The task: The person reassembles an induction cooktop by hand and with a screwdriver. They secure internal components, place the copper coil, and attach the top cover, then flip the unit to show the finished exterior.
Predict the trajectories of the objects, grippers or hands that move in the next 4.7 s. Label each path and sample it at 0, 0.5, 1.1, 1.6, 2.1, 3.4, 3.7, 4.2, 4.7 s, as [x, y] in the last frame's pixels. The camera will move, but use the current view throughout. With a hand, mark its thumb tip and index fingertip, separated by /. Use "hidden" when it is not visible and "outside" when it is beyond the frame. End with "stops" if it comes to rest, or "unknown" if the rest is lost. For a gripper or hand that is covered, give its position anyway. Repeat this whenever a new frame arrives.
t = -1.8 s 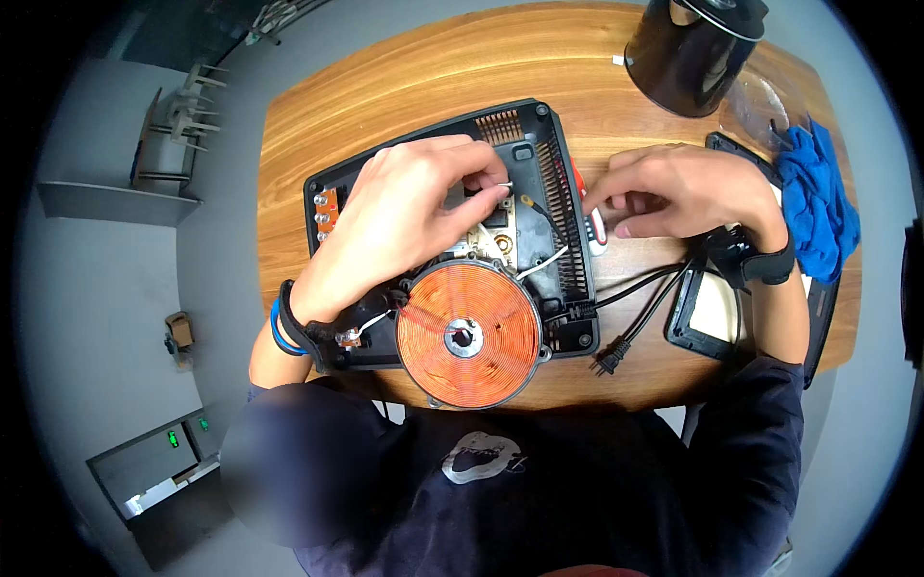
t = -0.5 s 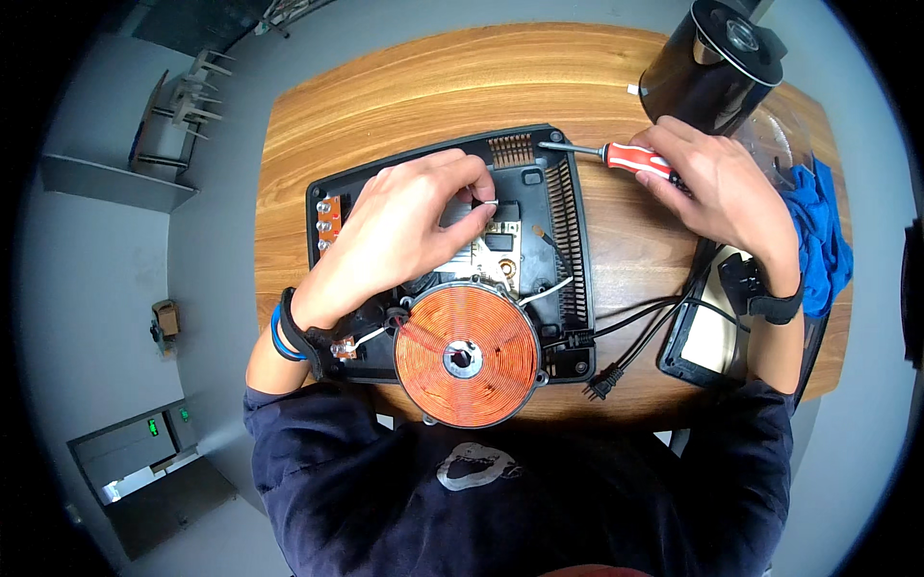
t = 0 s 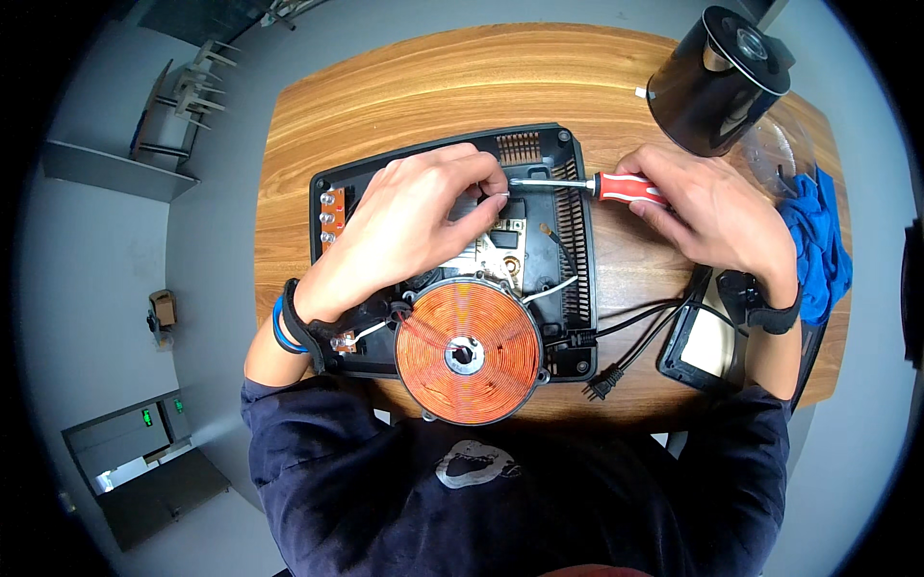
red and white flag-pattern screwdriver: [612, 186] [613, 191] [611, 188] [614, 185] [607, 190] [655, 197] [649, 190] [658, 188] [658, 188]
small silver screw: [504, 195] [502, 189] [506, 187] [501, 181] [496, 193] [490, 192] [540, 205] [591, 241] hidden
left hand: [496, 202]/[486, 192] [489, 199]/[482, 187] [496, 199]/[489, 185] [492, 191]/[482, 184] [487, 201]/[482, 189] [479, 196]/[473, 190] [532, 207]/[523, 197] [581, 247]/[580, 230] [505, 204]/[518, 193]
right hand: [641, 204]/[634, 177] [638, 208]/[631, 179] [637, 206]/[628, 176] [640, 203]/[632, 172] [633, 206]/[626, 178] [657, 223]/[675, 199] [650, 211]/[661, 184] [626, 250]/[624, 240] [781, 137]/[787, 127]

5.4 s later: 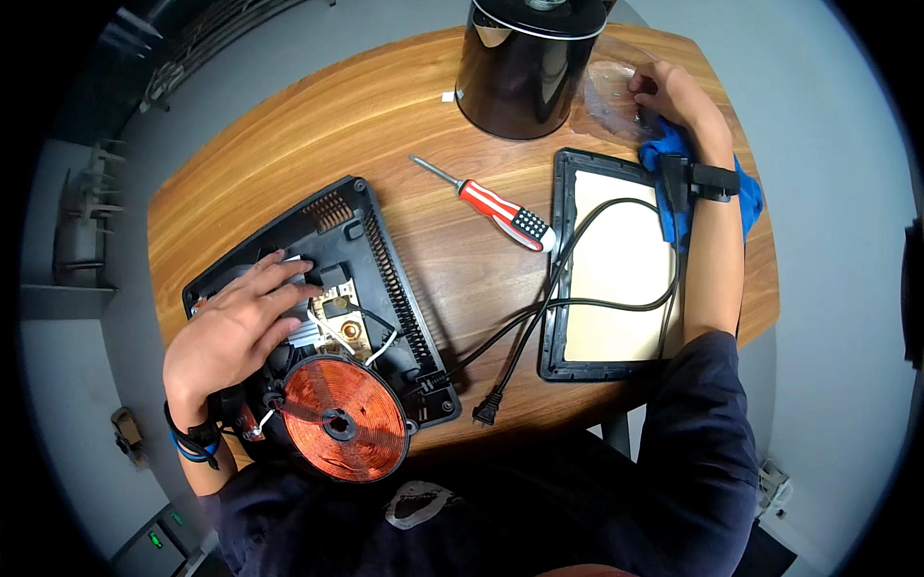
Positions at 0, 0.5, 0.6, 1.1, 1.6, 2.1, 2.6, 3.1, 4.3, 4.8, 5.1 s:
red and white flag-pattern screwdriver: [484, 201] [484, 201] [484, 201] [484, 201] [484, 201] [474, 193] [488, 192] [445, 245] [441, 247] stops
small silver screw: hidden hidden hidden [479, 170] [355, 262] [313, 268] [299, 260] [298, 258] [302, 263] stops
left hand: [291, 326]/[309, 294] [295, 329]/[312, 294] [300, 324]/[314, 287] [304, 289]/[310, 255] [340, 280]/[338, 258] [309, 276]/[301, 265] [292, 277]/[290, 266] [290, 272]/[291, 260] [291, 277]/[291, 264] [293, 281]/[292, 268] [300, 285]/[297, 269]
right hand: [641, 93]/[636, 81] [633, 85]/[636, 82] [642, 87]/[647, 86] [488, 176]/[482, 160] [370, 270]/[367, 247] [458, 237]/[466, 196] [503, 211]/[471, 179] [449, 262]/[412, 230] [443, 268]/[416, 236] [440, 271]/[411, 237] [443, 270]/[405, 236]

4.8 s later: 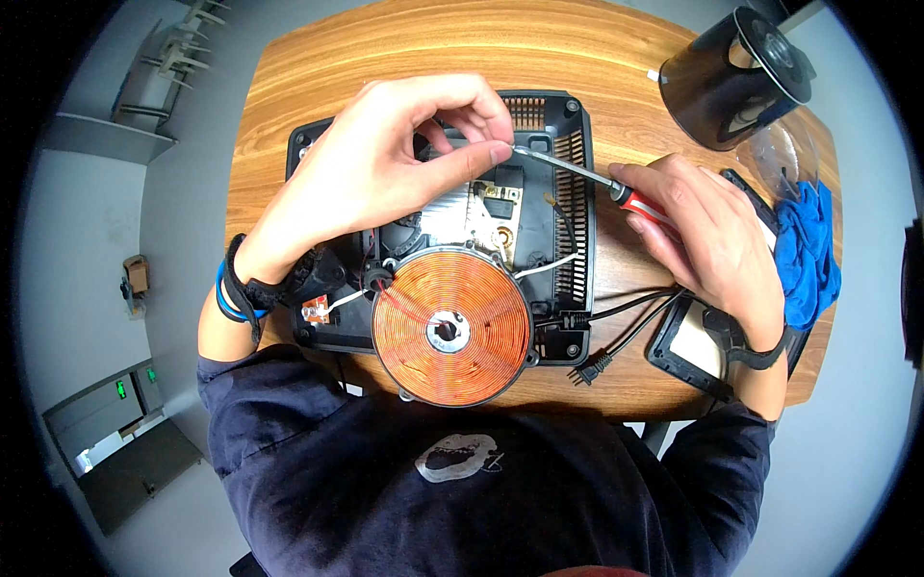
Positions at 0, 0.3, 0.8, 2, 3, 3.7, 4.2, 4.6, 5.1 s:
red and white flag-pattern screwdriver: [634, 201] [630, 203] [629, 191] [544, 166] [486, 156] [509, 150] [520, 153] [519, 154] [510, 154]
small silver screw: [511, 147] [510, 150] [524, 180] hidden [476, 193] [490, 190] stops
left hand: [492, 157]/[496, 144] [497, 166]/[499, 148] [418, 272]/[458, 191] [413, 296]/[435, 237] stops
right hand: [636, 220]/[630, 177] [637, 219]/[623, 173] [643, 212]/[647, 182] [594, 178]/[566, 156] [514, 172]/[507, 119] [529, 154]/[537, 90] [549, 172]/[559, 103] [551, 169]/[560, 99] [546, 180]/[527, 107]

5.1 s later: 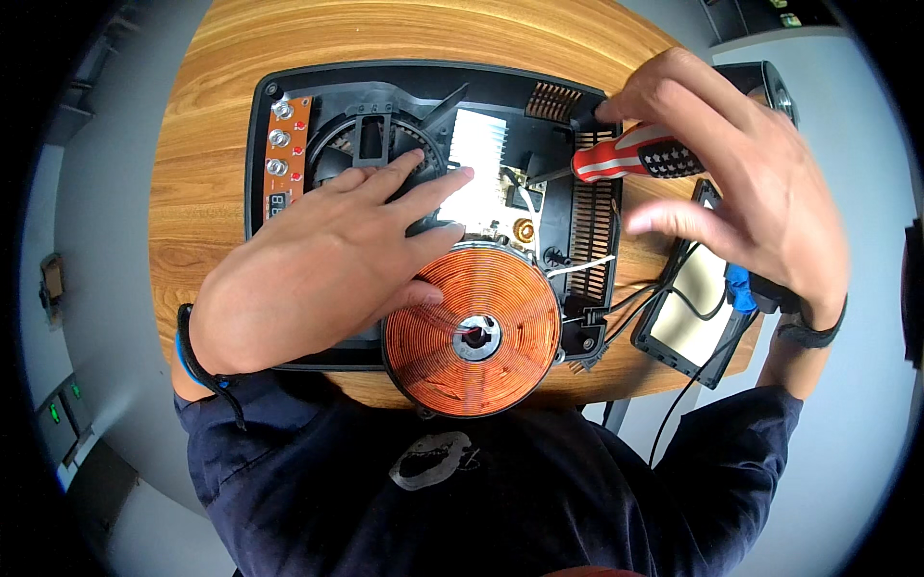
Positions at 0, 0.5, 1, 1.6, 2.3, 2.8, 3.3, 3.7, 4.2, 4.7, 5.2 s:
red and white flag-pattern screwdriver: [605, 160] [614, 167] [632, 172] [662, 125] [632, 141] [632, 143] [632, 142] [647, 149] [638, 142] stops
black plastic cooktop base: [435, 206] [435, 206] [435, 206] [444, 214] [438, 210] [444, 189] [446, 173] [451, 173] [457, 173] [478, 123] [477, 117]
round copper induction coil: [474, 332] [474, 332] [474, 332] [481, 333] [477, 333] [485, 311] [482, 290] [492, 292] [488, 283] [529, 204] [524, 204]
left hand: [418, 293]/[448, 226] [415, 291]/[446, 226] [416, 291]/[447, 225] [416, 241]/[484, 174] [438, 207]/[557, 148] [444, 191]/[562, 128] [455, 157]/[579, 117] [480, 169]/[558, 123] [432, 381]/[514, 271] [451, 287]/[519, 197] [431, 264]/[515, 198]
right hand: [632, 193]/[628, 117] [646, 198]/[672, 132] [668, 177]/[696, 124] [685, 151]/[713, 139] [648, 172]/[664, 146] [646, 175]/[661, 148] [645, 175]/[660, 145] [651, 196]/[664, 154] [624, 220]/[613, 194] [646, 178]/[631, 150] [603, 285]/[562, 211]

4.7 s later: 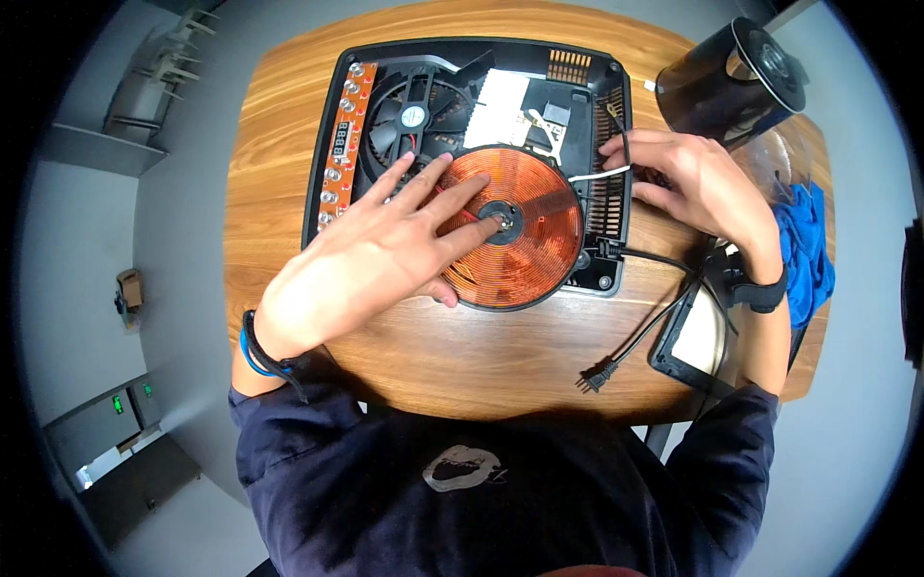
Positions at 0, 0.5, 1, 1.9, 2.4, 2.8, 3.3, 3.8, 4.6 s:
round copper induction coil: [502, 225] [503, 226] [504, 228] [495, 227] [497, 225] [489, 227] [492, 227] [499, 225] [489, 195]
black round sensor with red wire: [387, 282] [387, 282] [387, 282] [411, 180] [413, 198] [398, 208] hidden hidden hidden
left hand: [444, 304]/[497, 220] [434, 285]/[498, 222] [426, 277]/[498, 221] [395, 196]/[419, 178] [416, 229]/[431, 205] [413, 249]/[417, 217] [436, 267]/[432, 217] [458, 266]/[467, 210] [449, 236]/[470, 204]
right hand: [643, 184]/[618, 157] [596, 299]/[533, 229] [574, 294]/[518, 221] [589, 275]/[562, 217] [589, 277]/[537, 188] [563, 287]/[492, 189] [519, 175]/[514, 131] [529, 179]/[540, 133] [536, 119]/[544, 120]

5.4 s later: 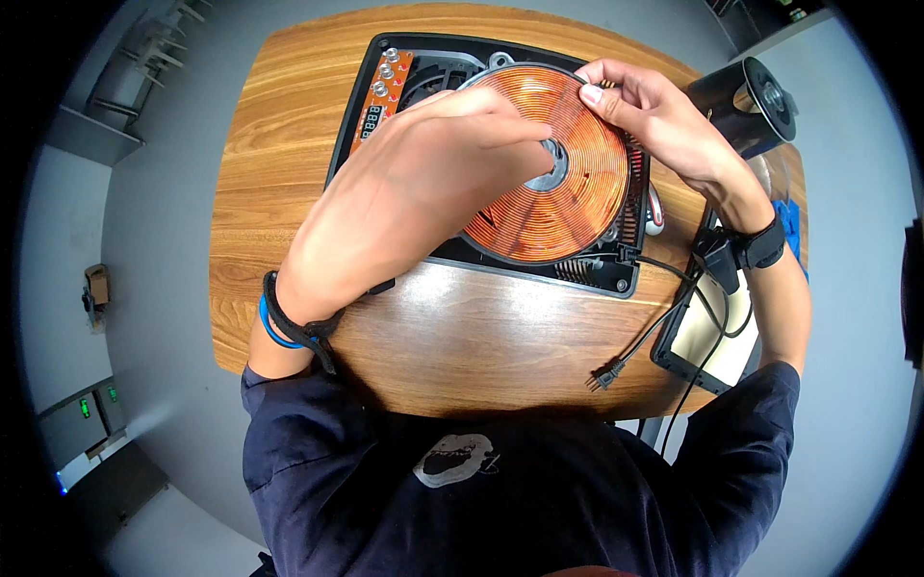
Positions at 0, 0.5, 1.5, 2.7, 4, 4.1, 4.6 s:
round copper induction coil: [540, 164] [536, 173] [537, 169] [571, 175] [564, 176] stops
black round sensor with red wire: [549, 150] [545, 167] [542, 164] [588, 154] [576, 167] [582, 165] [574, 170]
left hand: [505, 183]/[534, 160] [519, 196]/[529, 169] [496, 172]/[528, 142] [449, 217]/[478, 163] [495, 173]/[520, 117] [493, 177]/[520, 118] [520, 149]/[519, 90]
right hand: [576, 90]/[561, 97] [569, 98]/[553, 104] [574, 96]/[557, 100] [597, 144]/[582, 108] [596, 170]/[589, 147] [600, 166]/[593, 145] [585, 181]/[588, 158]

